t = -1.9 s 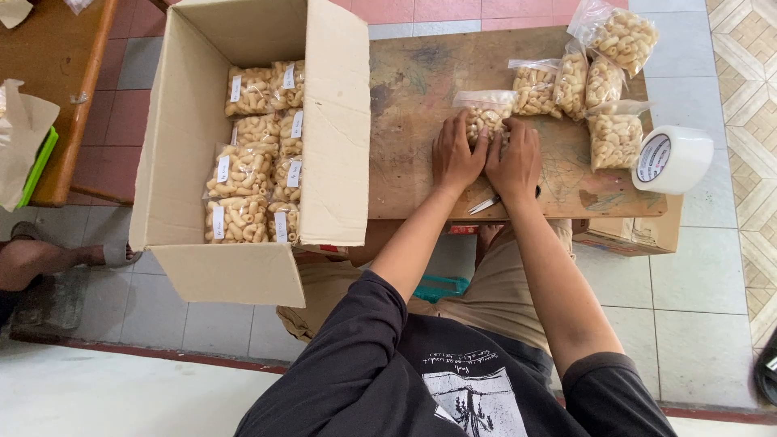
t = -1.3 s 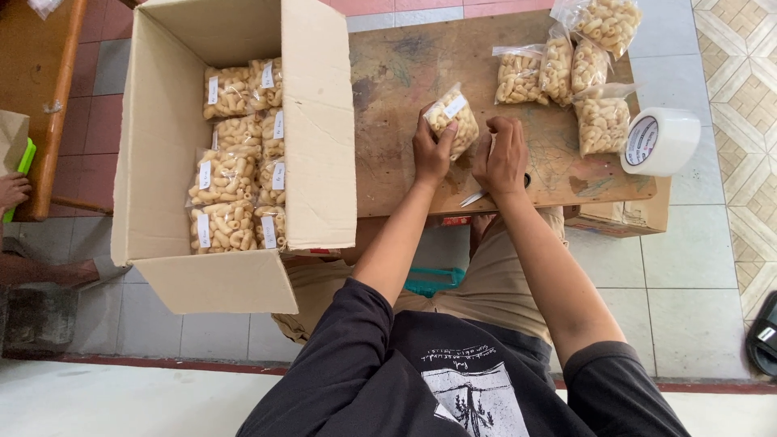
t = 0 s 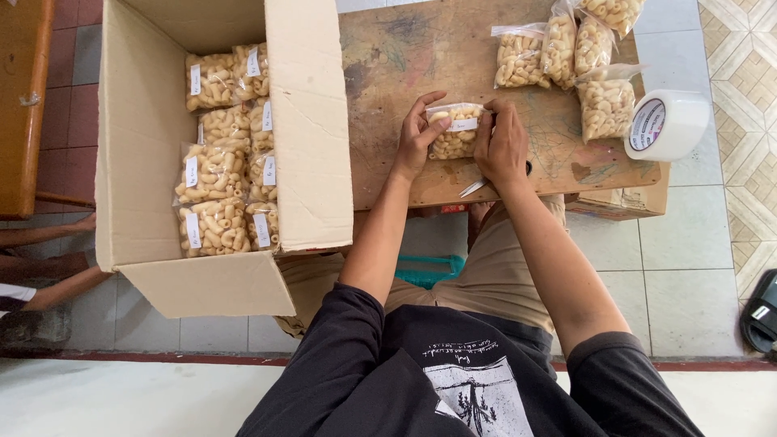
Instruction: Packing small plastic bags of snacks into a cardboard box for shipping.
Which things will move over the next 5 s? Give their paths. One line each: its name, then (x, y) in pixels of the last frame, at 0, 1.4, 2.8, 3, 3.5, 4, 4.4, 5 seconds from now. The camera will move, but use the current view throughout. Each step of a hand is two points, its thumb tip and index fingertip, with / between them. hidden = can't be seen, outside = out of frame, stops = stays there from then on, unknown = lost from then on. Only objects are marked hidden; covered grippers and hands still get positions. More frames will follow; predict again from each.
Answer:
small clear bag of macaroni snacks: (455, 131) (455, 132) (468, 154) (470, 168) (466, 183) (473, 185) (473, 184) (480, 177)
left hand: (451, 122)/(446, 91) (452, 113)/(442, 92) (458, 148)/(435, 114) (472, 181)/(433, 122) (463, 194)/(444, 164) (464, 194)/(442, 161) (469, 195)/(451, 162) (475, 201)/(457, 151)
right hand: (488, 114)/(486, 105) (488, 114)/(488, 107) (487, 142)/(502, 116) (503, 145)/(509, 127) (491, 170)/(500, 149) (479, 209)/(503, 159) (487, 192)/(511, 146) (491, 178)/(505, 142)

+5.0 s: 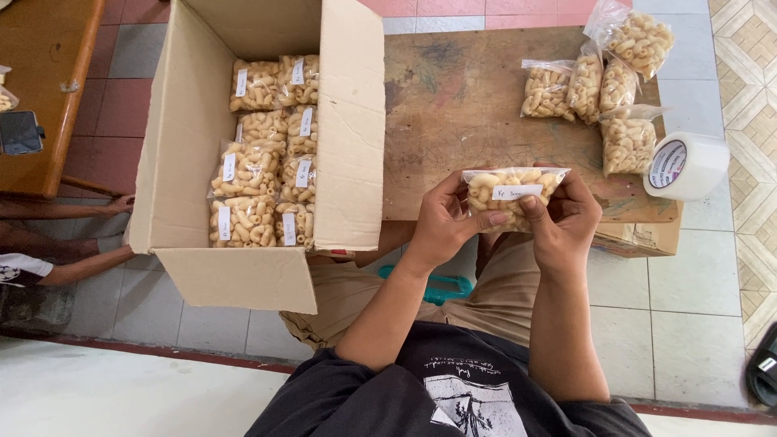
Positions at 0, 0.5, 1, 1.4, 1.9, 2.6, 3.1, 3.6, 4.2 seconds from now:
small clear bag of macaroni snacks: (512, 197) (505, 187) (492, 183) (481, 184) (458, 188) (325, 131) (243, 87) (262, 112) (263, 122)
left hand: (506, 219)/(492, 169) (495, 210)/(468, 158) (463, 214)/(441, 191) (444, 226)/(421, 188) (403, 237)/(383, 202) (232, 218)/(210, 164) (245, 184)/(227, 151) (262, 201)/(233, 167) (262, 200)/(227, 170)
right hand: (523, 198)/(537, 166) (515, 198)/(524, 167) (490, 201)/(498, 175) (469, 213)/(482, 182) (450, 209)/(463, 186) (301, 127)/(310, 95) (192, 69)/(201, 54) (225, 106)/(232, 76) (237, 130)/(218, 98)

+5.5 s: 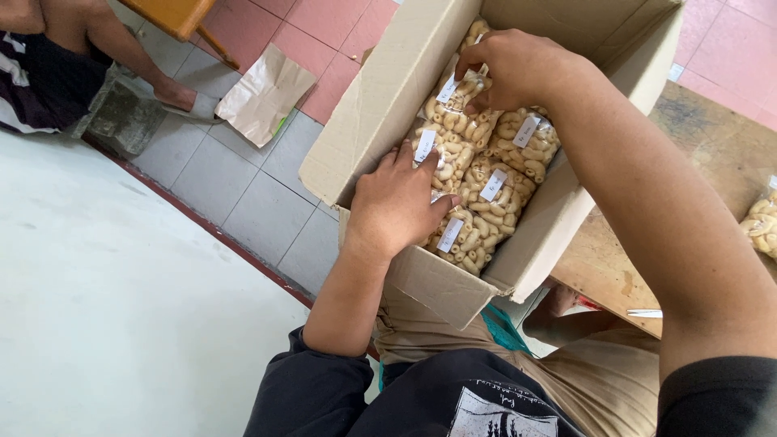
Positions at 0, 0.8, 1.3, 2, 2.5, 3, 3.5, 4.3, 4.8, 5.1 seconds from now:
small clear bag of macaroni snacks: (764, 223) (764, 223) (764, 223) (764, 223) (764, 223) (764, 223) (764, 223) (764, 223) (750, 239) (753, 244)
left hand: (459, 199)/(432, 155) (467, 192)/(436, 145) (607, 232)/(590, 151) outside (750, 289)/outside (720, 284)/(753, 272) (709, 281)/(752, 269) (724, 285)/(751, 270) (731, 272)/(741, 248) (746, 272)/(740, 241)
right hand: (469, 115)/(459, 79) (472, 111)/(458, 69) (629, 183)/(634, 158) outside outside (767, 290)/outside (746, 280)/(762, 256) (740, 281)/(769, 263) (745, 288)/(739, 278) (761, 295)/outside

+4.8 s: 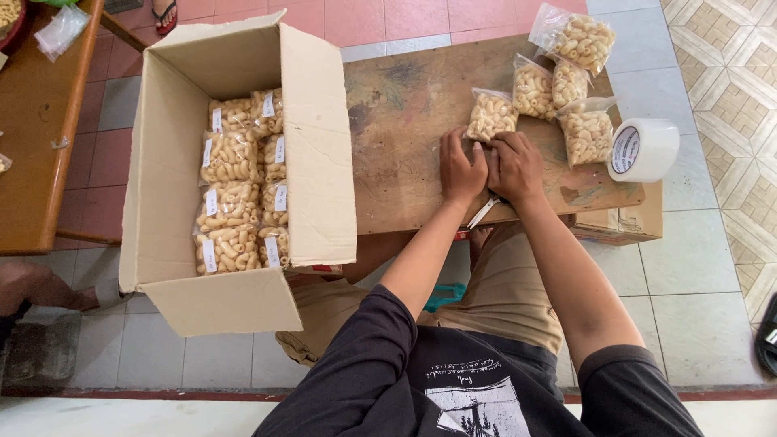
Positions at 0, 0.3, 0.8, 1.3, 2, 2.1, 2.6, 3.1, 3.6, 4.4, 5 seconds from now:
small clear bag of macaroni snacks: (490, 117) (489, 119) (489, 125) (495, 125) (452, 158) (453, 164) (453, 179) (451, 184) (450, 195) (453, 190) (449, 198)
left hand: (475, 146)/(467, 127) (478, 141)/(464, 124) (481, 146)/(475, 133) (461, 136)/(459, 131) (443, 164)/(445, 159) (447, 173)/(443, 166) (444, 189)/(442, 185) (441, 186)/(444, 188) (432, 183)/(435, 182) (447, 194)/(422, 161) (438, 194)/(419, 181)
right hand: (493, 150)/(487, 146) (501, 147)/(509, 118) (486, 159)/(491, 125) (497, 141)/(509, 128) (462, 180)/(462, 167) (458, 189)/(460, 172) (462, 201)/(460, 181) (457, 189)/(459, 176) (465, 184)/(467, 184) (451, 191)/(446, 183) (445, 218)/(460, 173)

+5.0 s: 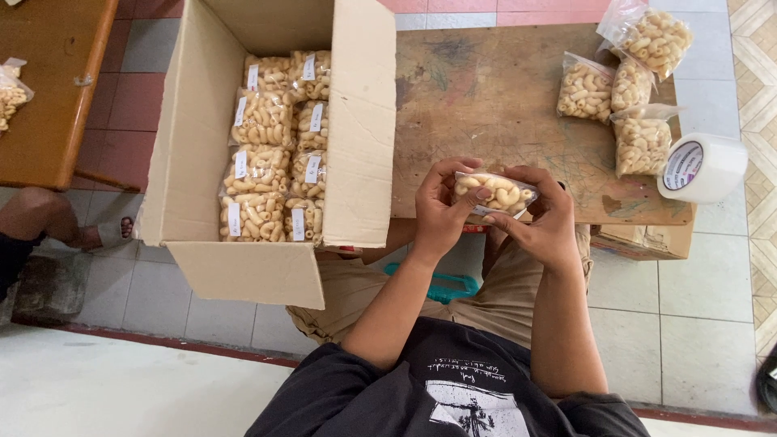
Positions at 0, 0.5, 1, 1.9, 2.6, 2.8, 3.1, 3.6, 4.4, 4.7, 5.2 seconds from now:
small clear bag of macaroni snacks: (493, 194) (502, 195) (498, 191) (506, 190) (503, 182) (511, 182) (504, 187) (427, 176) (261, 61) (249, 52) (264, 69)
left hand: (489, 190)/(470, 173) (501, 203)/(487, 171) (500, 198)/(482, 166) (506, 193)/(492, 178) (492, 184)/(480, 169) (504, 205)/(488, 173) (486, 210)/(467, 174) (399, 206)/(384, 167) (275, 176)/(223, 134) (277, 180)/(233, 138) (273, 171)/(230, 131)
right hand: (489, 215)/(513, 170) (506, 204)/(543, 161) (530, 174)/(520, 181) (539, 176)/(538, 163) (534, 173)/(535, 163) (547, 174)/(543, 164) (540, 200)/(571, 142) (434, 186)/(477, 108) (233, 43)/(235, 19) (221, 37)/(216, 13) (261, 84)/(235, 41)

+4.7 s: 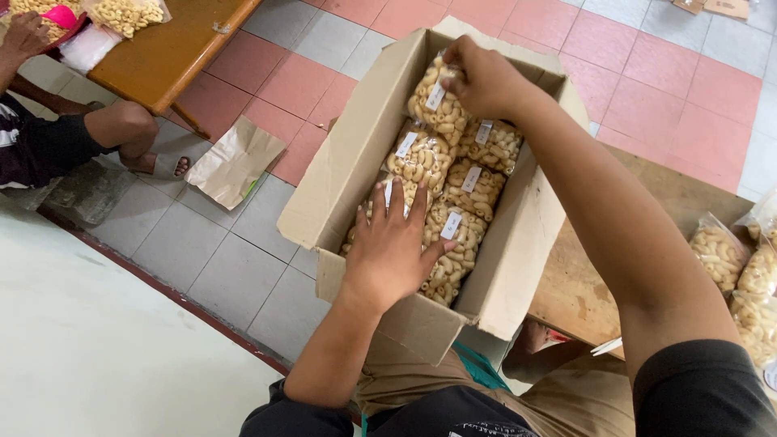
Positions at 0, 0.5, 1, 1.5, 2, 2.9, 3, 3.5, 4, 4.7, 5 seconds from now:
small clear bag of macaroni snacks: (439, 97) (436, 113) (436, 112) (437, 111) (447, 111) stops
small clear bag of macaroni snacks: (755, 325) (755, 325) (755, 325) (755, 325) (755, 325) (755, 325) (755, 325) (743, 329) (718, 318) (683, 325) (667, 334)
left hand: (453, 239)/(423, 180) (452, 229)/(423, 173) (450, 229)/(419, 182) (449, 229)/(416, 184) (458, 228)/(426, 174) outside (776, 395)/(753, 338) (657, 366)/(660, 347) (696, 364)/(713, 365) (735, 352)/(728, 338) (721, 367)/(716, 347)
right hand: (444, 85)/(449, 63) (446, 133)/(436, 85) (452, 137)/(432, 93) (451, 138)/(423, 92) (452, 149)/(434, 110) (743, 359)/(750, 349) (731, 351)/(743, 347) (715, 344)/(772, 342) (722, 359)/(753, 367) (734, 371)/(722, 349) (720, 368)/(717, 353)

